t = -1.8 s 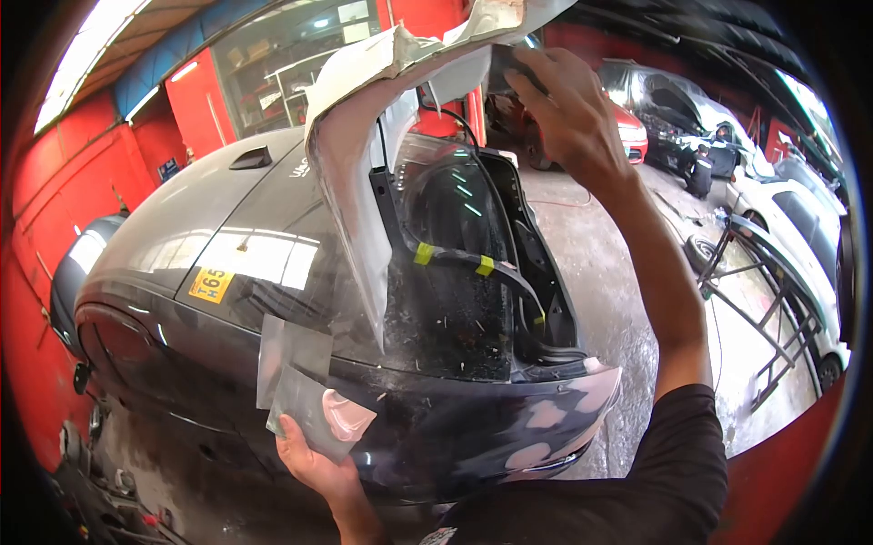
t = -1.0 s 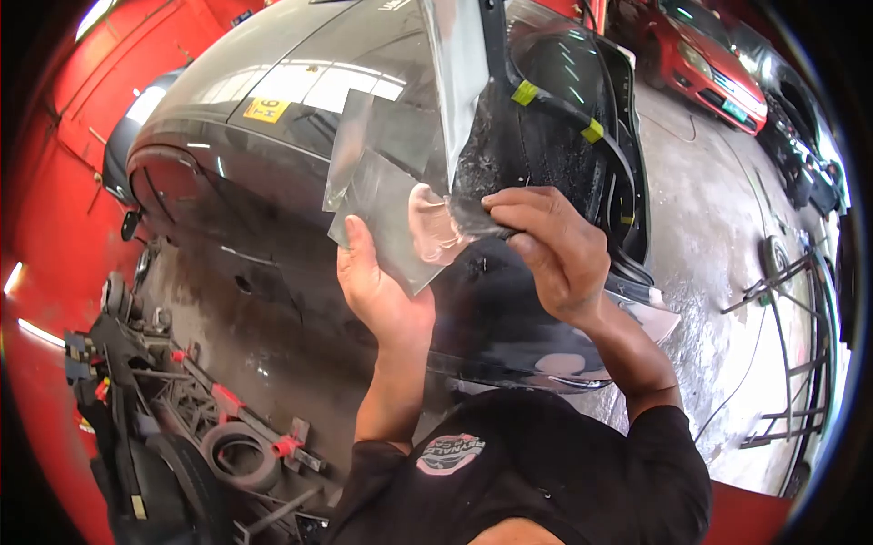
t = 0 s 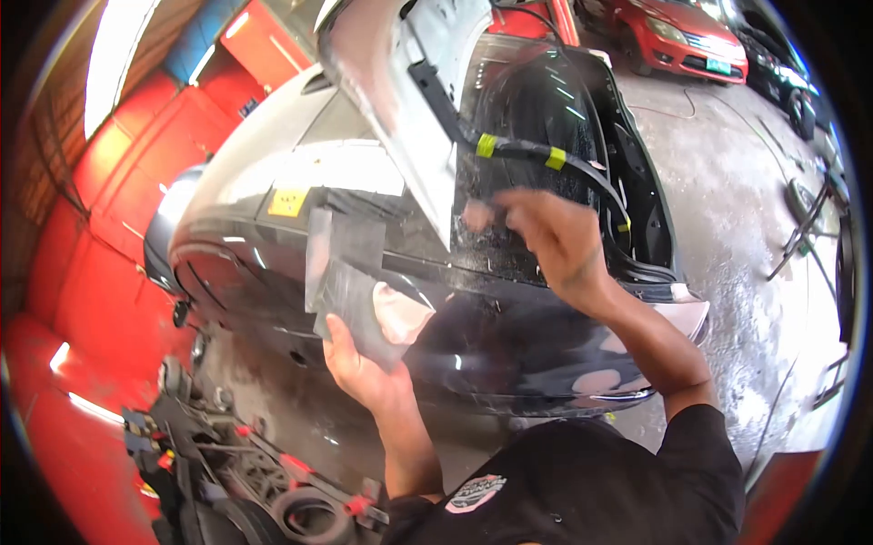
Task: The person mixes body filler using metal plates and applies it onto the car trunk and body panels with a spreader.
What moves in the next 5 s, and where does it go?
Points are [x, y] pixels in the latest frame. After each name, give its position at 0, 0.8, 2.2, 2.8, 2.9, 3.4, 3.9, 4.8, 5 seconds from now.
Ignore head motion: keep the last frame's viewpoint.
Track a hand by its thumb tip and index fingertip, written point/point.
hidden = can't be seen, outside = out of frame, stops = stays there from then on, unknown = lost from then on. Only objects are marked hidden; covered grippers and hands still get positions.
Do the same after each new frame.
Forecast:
metal mixing plates with pink filler: [355, 287] [354, 310] [339, 268] [326, 290] [322, 295] [329, 298] [320, 288] [295, 278] [314, 274]
black spreader: [491, 214] [406, 71] [402, 324] [431, 44] [419, 38] [410, 20] [441, 53] [456, 173] [491, 16]
left hand: [328, 316]/[338, 293] [324, 342]/[334, 318] [312, 303]/[322, 280] [296, 321]/[303, 301] [293, 326]/[300, 307] [301, 329]/[308, 305] [293, 320]/[301, 294] [270, 321]/[278, 298] [284, 315]/[290, 294]
right hand: [516, 214]/[505, 197] [400, 78]/[404, 73] [449, 350]/[420, 334] [433, 43]/[425, 36] [418, 31]/[415, 24] [411, 11]/[402, 8] [448, 61]/[441, 40] [489, 194]/[473, 166] [489, 42]/[489, 15]

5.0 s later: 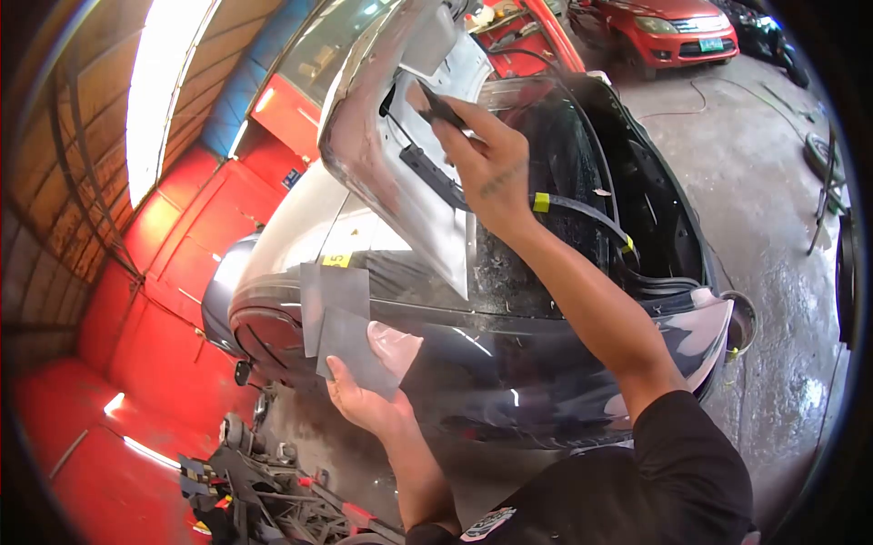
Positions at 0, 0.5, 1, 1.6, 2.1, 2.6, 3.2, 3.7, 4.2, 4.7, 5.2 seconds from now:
metal mixing plates with pink filler: [349, 327] [341, 340] [344, 342] [346, 345] [345, 346] [345, 348] [343, 353] [347, 352] [349, 350] [350, 348] [350, 340]
black spreader: [435, 106] [397, 87] [391, 90] [403, 66] [397, 65] [391, 74] [376, 118] [376, 141] [377, 159] [387, 180] [433, 221]
left hand: [327, 358]/[332, 343] [323, 369]/[326, 351] [325, 370]/[328, 354] [328, 372]/[334, 358] [329, 374]/[336, 361] [329, 376]/[334, 363] [323, 380]/[332, 365] [328, 379]/[334, 366] [329, 377]/[336, 366] [331, 375]/[336, 365] [329, 365]/[338, 351]
right hand: [438, 130]/[435, 105] [399, 103]/[398, 79] [399, 108]/[396, 83] [412, 86]/[407, 61] [409, 89]/[400, 65] [399, 101]/[395, 74] [392, 144]/[379, 117] [398, 163]/[381, 138] [401, 179]/[383, 157] [415, 195]/[395, 181] [462, 224]/[443, 214]

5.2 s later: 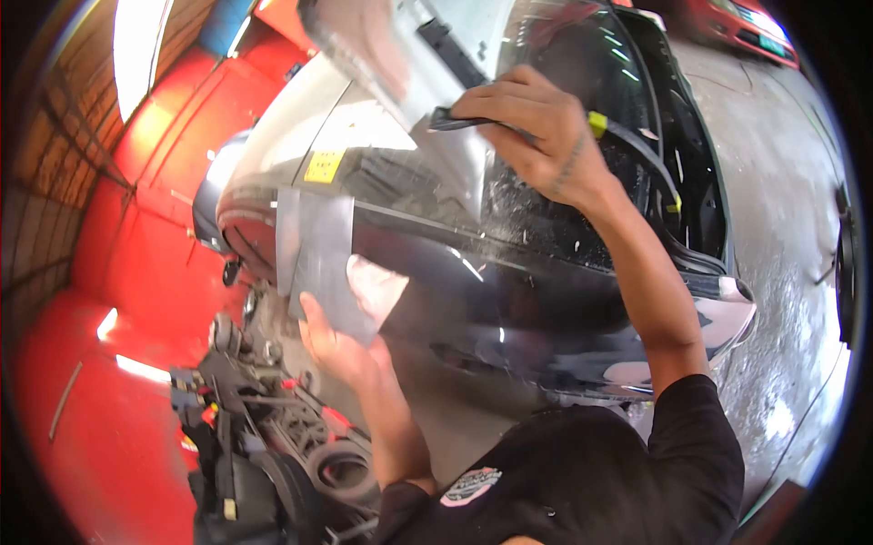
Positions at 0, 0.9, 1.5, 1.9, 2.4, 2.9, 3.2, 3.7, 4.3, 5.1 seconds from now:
metal mixing plates with pink filler: [329, 263] [329, 259] [332, 262] [332, 265] [332, 263] [337, 261] [339, 258] [339, 257] [354, 257] [374, 274]
black spreader: [454, 120] outside outside outside outside [378, 26] [381, 46] [408, 78] [491, 134] [431, 286]
left hand: [300, 296]/[313, 276] [304, 293]/[312, 273] [306, 296]/[313, 276] [306, 298]/[314, 277] [305, 296]/[319, 278] [309, 291]/[319, 276] [312, 290]/[319, 273] [314, 287]/[322, 273] [323, 290]/[338, 268] [349, 305]/[366, 278]
right hand: [494, 129]/[470, 112] outside outside outside [407, 20]/outside [413, 53]/[388, 25] [420, 70]/[393, 47] [447, 97]/[421, 80] [518, 152]/[492, 132] [474, 288]/[433, 284]

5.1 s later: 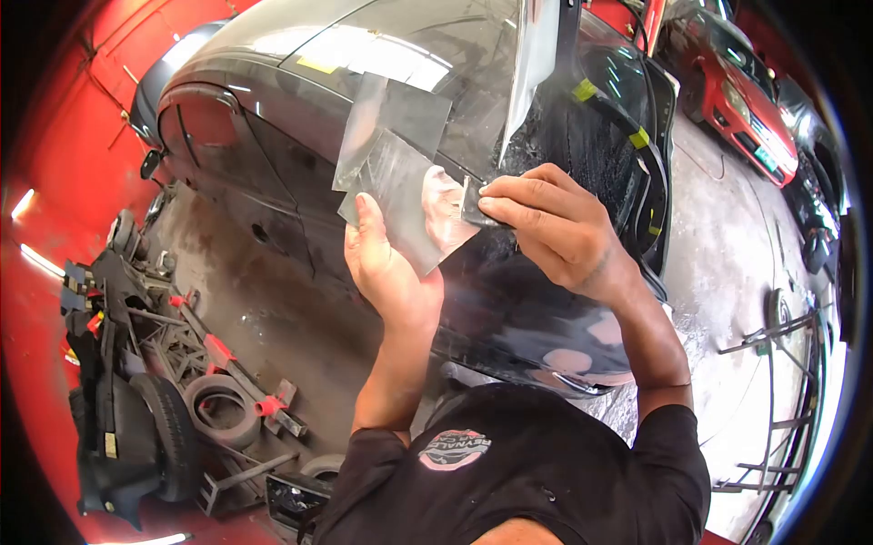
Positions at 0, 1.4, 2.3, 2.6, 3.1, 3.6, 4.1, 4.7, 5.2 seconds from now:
metal mixing plates with pink filler: [400, 170] [395, 168] [413, 173] [400, 175] [382, 181] [367, 186] [364, 187] [360, 186] [354, 186]
black spreader: [482, 203] [536, 201] [623, 75] [628, 52] outside [590, 5] [584, 22] [573, 42] [585, 85]
left hand: [357, 196]/[382, 173] [349, 197]/[372, 163] [368, 192]/[392, 168] [355, 196]/[380, 173] [338, 202]/[367, 178] [326, 209]/[352, 184] [324, 209]/[347, 184] [321, 207]/[343, 184] [315, 208]/[333, 182]
right hand: [523, 222]/[494, 200] [555, 216]/[547, 186] [633, 98]/[640, 59] [643, 72]/outside outside [617, 8]/outside [603, 21]/outside [586, 41]/outside [593, 79]/[562, 6]

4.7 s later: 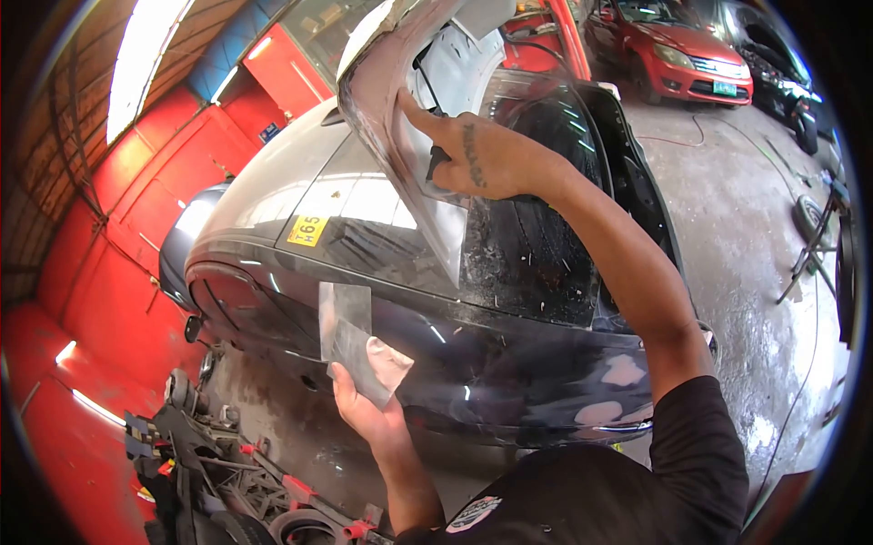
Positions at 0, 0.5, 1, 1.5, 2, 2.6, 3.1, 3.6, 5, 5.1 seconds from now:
metal mixing plates with pink filler: [356, 342] [351, 343] [366, 325] [360, 317] [345, 321] [339, 324] [337, 321] [340, 321] [349, 318] [347, 316]
black spreader: [442, 174] [471, 202] [475, 92] [497, 31] [464, 26] [410, 55] [387, 65] [372, 83] [416, 178] [427, 209]
left hand: [331, 366]/[344, 343] [327, 367]/[336, 343] [338, 351]/[352, 327] [332, 339]/[347, 318] [316, 343]/[331, 321] [313, 343]/[328, 324] [311, 341]/[325, 321] [314, 341]/[327, 321] [321, 342]/[337, 321] [322, 339]/[340, 316]
right hand: [447, 169]/[413, 93] [471, 196]/[426, 141] [496, 106]/[485, 74] [500, 39]/[498, 11] [461, 40]/[462, 12] [411, 79]/[405, 46] [389, 93]/[379, 66] [390, 117]/[362, 94] [445, 208]/[419, 197] [456, 227]/[432, 215]

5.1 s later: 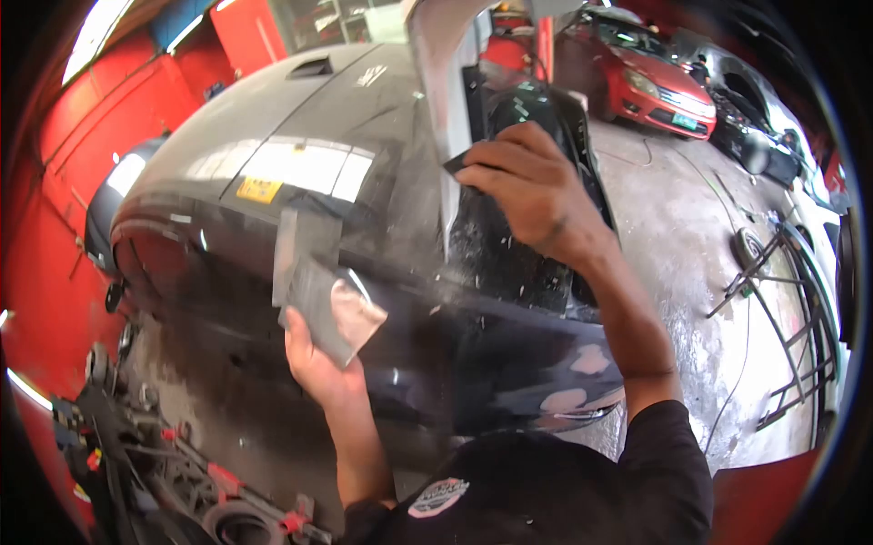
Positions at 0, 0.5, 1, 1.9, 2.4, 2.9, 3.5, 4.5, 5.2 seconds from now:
metal mixing plates with pink filler: [321, 283] [342, 274] [325, 270] [297, 264] [307, 258] [302, 265] [300, 251] [309, 237] [319, 252]
black spreader: [465, 163] [423, 291] [519, 160] outside [500, 2] [498, 5] [473, 91] [492, 157] outside
left hand: [289, 311]/[310, 284] [308, 302]/[324, 273] [293, 297]/[307, 272] [267, 288]/[282, 273] [276, 282]/[291, 267] [271, 289]/[284, 276] [268, 279]/[280, 255] [279, 269]/[292, 253] [290, 282]/[302, 260]
right hand: [493, 189]/[474, 171] [466, 322]/[433, 314] [546, 201]/[529, 170] [502, 46]/[487, 9] [510, 59]/[496, 25] [503, 63]/[491, 27] [494, 136]/[480, 109] [516, 206]/[495, 181] [504, 52]/[486, 17]

